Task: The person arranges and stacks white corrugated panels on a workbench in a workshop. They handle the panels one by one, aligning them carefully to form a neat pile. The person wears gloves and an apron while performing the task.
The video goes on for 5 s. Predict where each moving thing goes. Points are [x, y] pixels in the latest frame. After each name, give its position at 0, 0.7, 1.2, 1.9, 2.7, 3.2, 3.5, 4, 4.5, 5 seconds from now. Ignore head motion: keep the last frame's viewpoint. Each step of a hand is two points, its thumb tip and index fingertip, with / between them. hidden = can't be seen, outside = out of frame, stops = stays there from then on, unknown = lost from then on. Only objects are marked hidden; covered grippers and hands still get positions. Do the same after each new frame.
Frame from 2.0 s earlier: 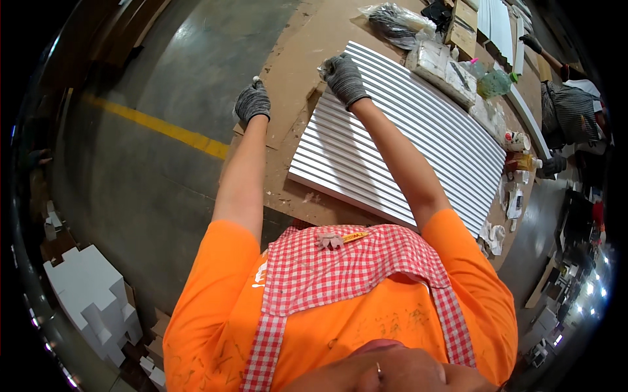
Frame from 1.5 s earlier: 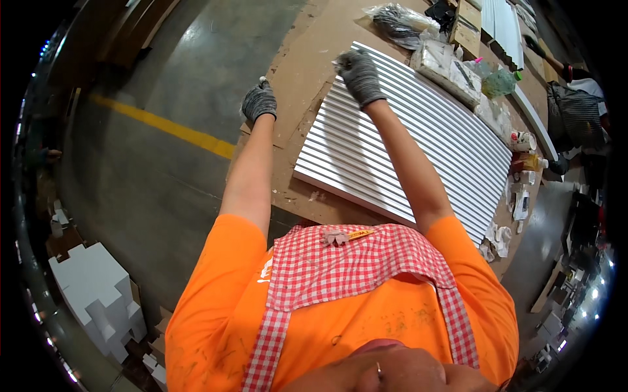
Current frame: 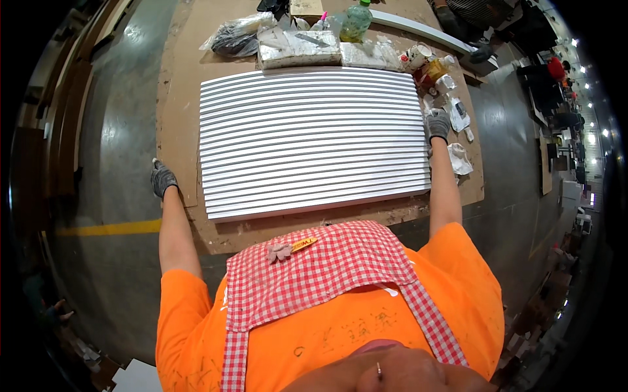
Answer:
small crumpled white rag: [429, 116] [407, 118] [295, 115] [203, 132] [217, 142] [352, 128] [430, 132] [434, 143] [419, 145] [314, 147]
right hand: [428, 110]/[432, 113] [405, 113]/[410, 115] [293, 117]/[299, 116] [203, 134]/[204, 132] [223, 143]/[219, 140] [352, 129]/[353, 126] [427, 131]/[430, 132] [435, 139]/[437, 142] [419, 141]/[424, 142] [314, 148]/[317, 143]

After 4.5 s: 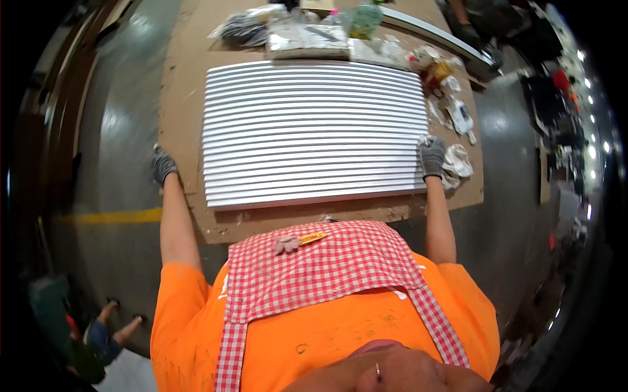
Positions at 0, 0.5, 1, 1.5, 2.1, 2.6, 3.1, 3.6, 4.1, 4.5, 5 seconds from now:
small crumpled white rag: [422, 144] [318, 140] [213, 145] [234, 146] [207, 148] [337, 102] [341, 97] [336, 99] [332, 102] [331, 99] [328, 97]
left hand: [155, 145]/[160, 157] [157, 142]/[166, 154] [163, 141]/[171, 151] [166, 140]/[173, 149] [166, 138]/[173, 147] [166, 137]/[174, 145] [165, 138]/[173, 145] [167, 137]/[174, 145] [165, 137]/[172, 145] [164, 139]/[171, 148] [162, 140]/[169, 152]
right hand: [422, 140]/[427, 142] [318, 140]/[322, 135] [211, 148]/[212, 139] [235, 149]/[231, 141] [207, 150]/[202, 141] [338, 82]/[337, 83] [341, 82]/[344, 85] [339, 83]/[338, 83] [336, 84]/[334, 85] [334, 85]/[334, 83] [329, 91]/[333, 84]

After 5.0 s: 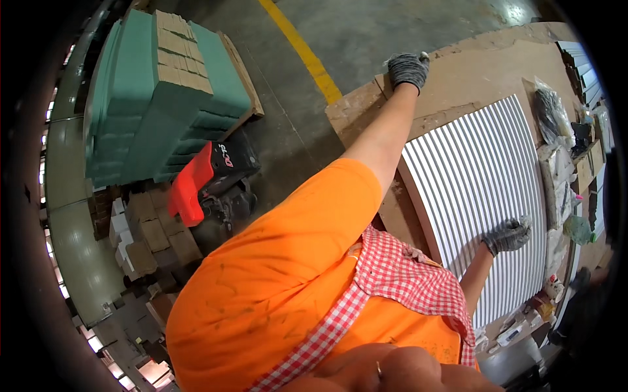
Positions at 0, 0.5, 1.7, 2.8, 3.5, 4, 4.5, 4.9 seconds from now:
small crumpled white rag: [518, 222] [515, 221] [461, 124] [494, 220] [480, 233] [478, 240] stops
left hand: [423, 55]/[410, 66] [420, 53]/[407, 62] [430, 56]/[417, 65] [430, 52]/[418, 53] [416, 47]/[402, 52] [421, 49]/[410, 54] [419, 46]/[405, 54] [417, 45]/[403, 55]
right hand: [524, 224]/[529, 223] [516, 219]/[522, 219] [462, 126]/[464, 122] [489, 219]/[485, 226] [476, 233]/[469, 234] [478, 238]/[481, 236] stops

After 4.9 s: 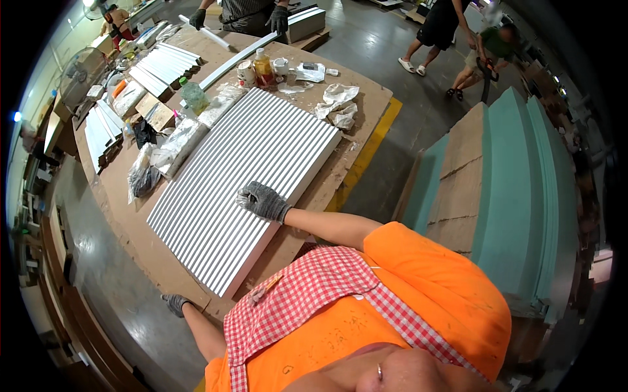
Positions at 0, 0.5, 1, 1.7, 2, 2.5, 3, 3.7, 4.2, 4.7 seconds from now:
small crumpled white rag: [243, 199] [244, 198] [244, 197] [245, 198] [245, 198] [247, 198] [246, 199] [241, 169] [321, 103] [283, 120]
right hand: [242, 204]/[246, 200] [241, 204]/[243, 194] [242, 203]/[246, 194] [243, 203]/[246, 192] [243, 202]/[245, 193] [245, 203]/[247, 193] [243, 208]/[242, 197] [241, 169]/[243, 166] [321, 99]/[322, 100] [282, 121]/[284, 115]

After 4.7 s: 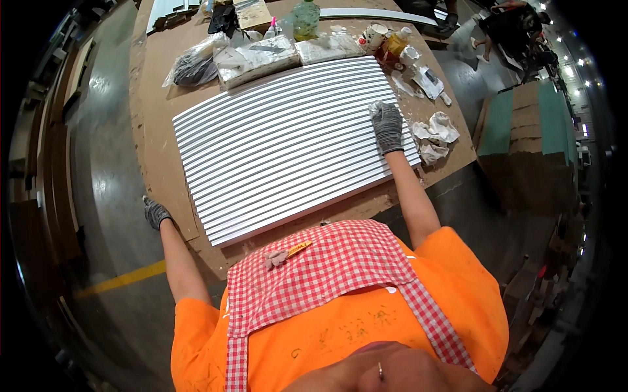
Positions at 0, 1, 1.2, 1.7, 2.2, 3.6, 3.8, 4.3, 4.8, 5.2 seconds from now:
small crumpled white rag: [376, 109] [400, 100] [397, 99] [341, 132] [386, 122] [414, 127] [414, 124] [394, 144] [422, 133] [406, 167]
right hand: [375, 110]/[380, 105] [398, 99]/[403, 96] [394, 101]/[396, 100] [339, 135]/[338, 132] [384, 124]/[386, 123] [413, 127]/[417, 125] [414, 126]/[418, 125] [391, 143]/[395, 138] [421, 136]/[428, 129] [403, 170]/[411, 164]

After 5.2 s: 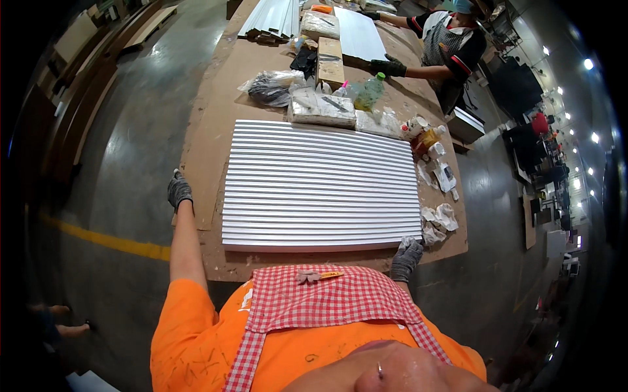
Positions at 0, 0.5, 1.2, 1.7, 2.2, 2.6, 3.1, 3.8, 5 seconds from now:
small crumpled white rag: [408, 241] [429, 240] [384, 232] [331, 240] [293, 239] [246, 241] [237, 231] [358, 217] [341, 210]
left hand: [175, 168]/[180, 180] [177, 167]/[178, 179] [220, 241]/[203, 228] [242, 245]/[224, 229] [246, 248]/[229, 227] [244, 246]/[229, 226] [246, 244]/[229, 224] [272, 217]/[263, 198] [247, 228]/[240, 220]
right hand: [405, 243]/[413, 239] [425, 241]/[433, 238] [384, 235]/[384, 231] [330, 246]/[328, 239] [297, 243]/[293, 240] [250, 243]/[243, 235] [239, 241]/[240, 227] [353, 223]/[357, 215] [342, 208]/[347, 204]

